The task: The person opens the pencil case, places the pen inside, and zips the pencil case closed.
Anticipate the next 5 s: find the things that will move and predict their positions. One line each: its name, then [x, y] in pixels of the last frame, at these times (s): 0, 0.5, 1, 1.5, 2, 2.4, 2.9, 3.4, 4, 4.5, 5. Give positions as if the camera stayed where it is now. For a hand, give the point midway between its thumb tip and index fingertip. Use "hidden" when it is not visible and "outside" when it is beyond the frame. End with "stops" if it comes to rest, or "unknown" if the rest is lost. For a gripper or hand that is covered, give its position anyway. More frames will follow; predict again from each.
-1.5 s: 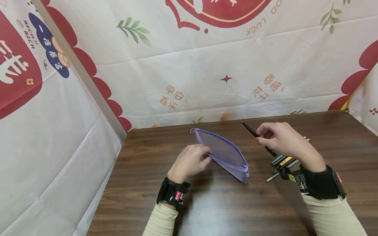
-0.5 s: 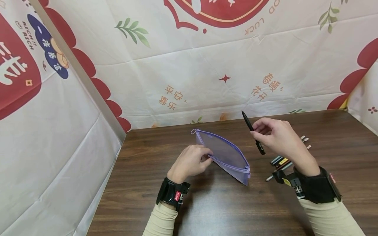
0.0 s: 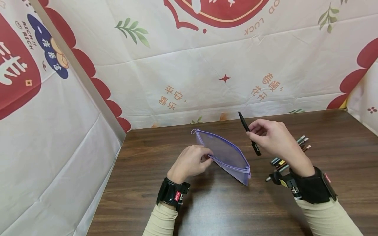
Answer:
black pen: [249, 134] [248, 134] [246, 134] [242, 134] [234, 139] [232, 143] [230, 145] [228, 147] hidden hidden hidden
right hand: [254, 133] [252, 133] [251, 133] [248, 134] [240, 139] [237, 142] [235, 144] [233, 146] stops

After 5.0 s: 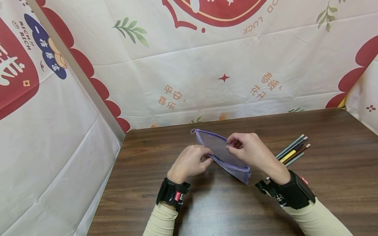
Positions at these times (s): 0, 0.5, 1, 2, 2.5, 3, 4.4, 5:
right hand: [232, 147] [238, 144] [253, 141] [292, 138] [294, 144] [295, 149] [294, 155] [293, 155]

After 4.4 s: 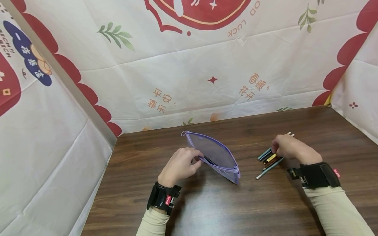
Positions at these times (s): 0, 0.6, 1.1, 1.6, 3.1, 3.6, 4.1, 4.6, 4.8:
yellow and black pen: [278, 154] [276, 153] [274, 151] [269, 145] [264, 141] [264, 140] [264, 137] [258, 135] [255, 133]
right hand: [282, 153] [281, 153] [278, 152] [272, 147] [267, 141] [267, 140] [268, 137] [262, 134] [258, 132]

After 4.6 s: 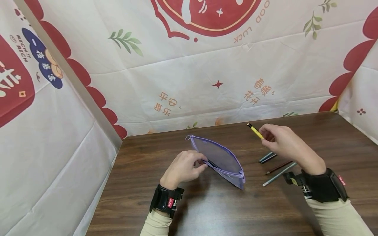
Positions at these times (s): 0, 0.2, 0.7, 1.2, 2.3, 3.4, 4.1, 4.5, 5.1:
yellow and black pen: [263, 139] [260, 138] [251, 136] [250, 135] [248, 135] [246, 136] stops
right hand: [267, 139] [264, 137] [255, 135] [253, 134] [252, 134] [250, 134] stops

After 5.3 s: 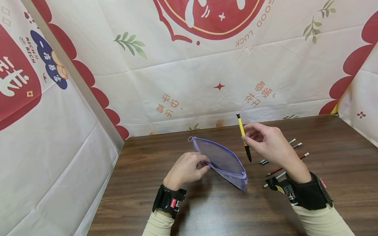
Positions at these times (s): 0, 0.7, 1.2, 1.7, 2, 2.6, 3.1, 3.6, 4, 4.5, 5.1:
yellow and black pen: [245, 138] [242, 139] [240, 140] [238, 140] [236, 142] [235, 143] [234, 143] [234, 143] [231, 145] [230, 148] [229, 151]
right hand: [249, 136] [247, 136] [244, 138] [242, 139] [241, 140] [239, 141] [239, 142] [239, 142] [236, 145] [235, 146] [233, 149]

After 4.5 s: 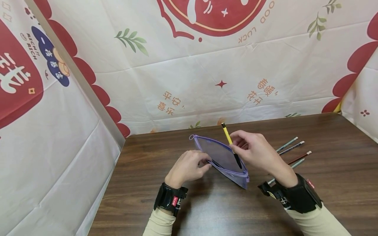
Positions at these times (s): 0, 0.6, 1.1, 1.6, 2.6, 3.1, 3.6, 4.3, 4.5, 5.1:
yellow and black pen: [232, 146] [231, 149] [231, 151] [230, 151] [228, 152] [227, 153] [228, 153] hidden hidden hidden
right hand: [237, 144] [235, 147] [234, 149] [233, 149] [231, 151] [231, 151] [231, 151] [232, 151] [232, 151] [238, 147]

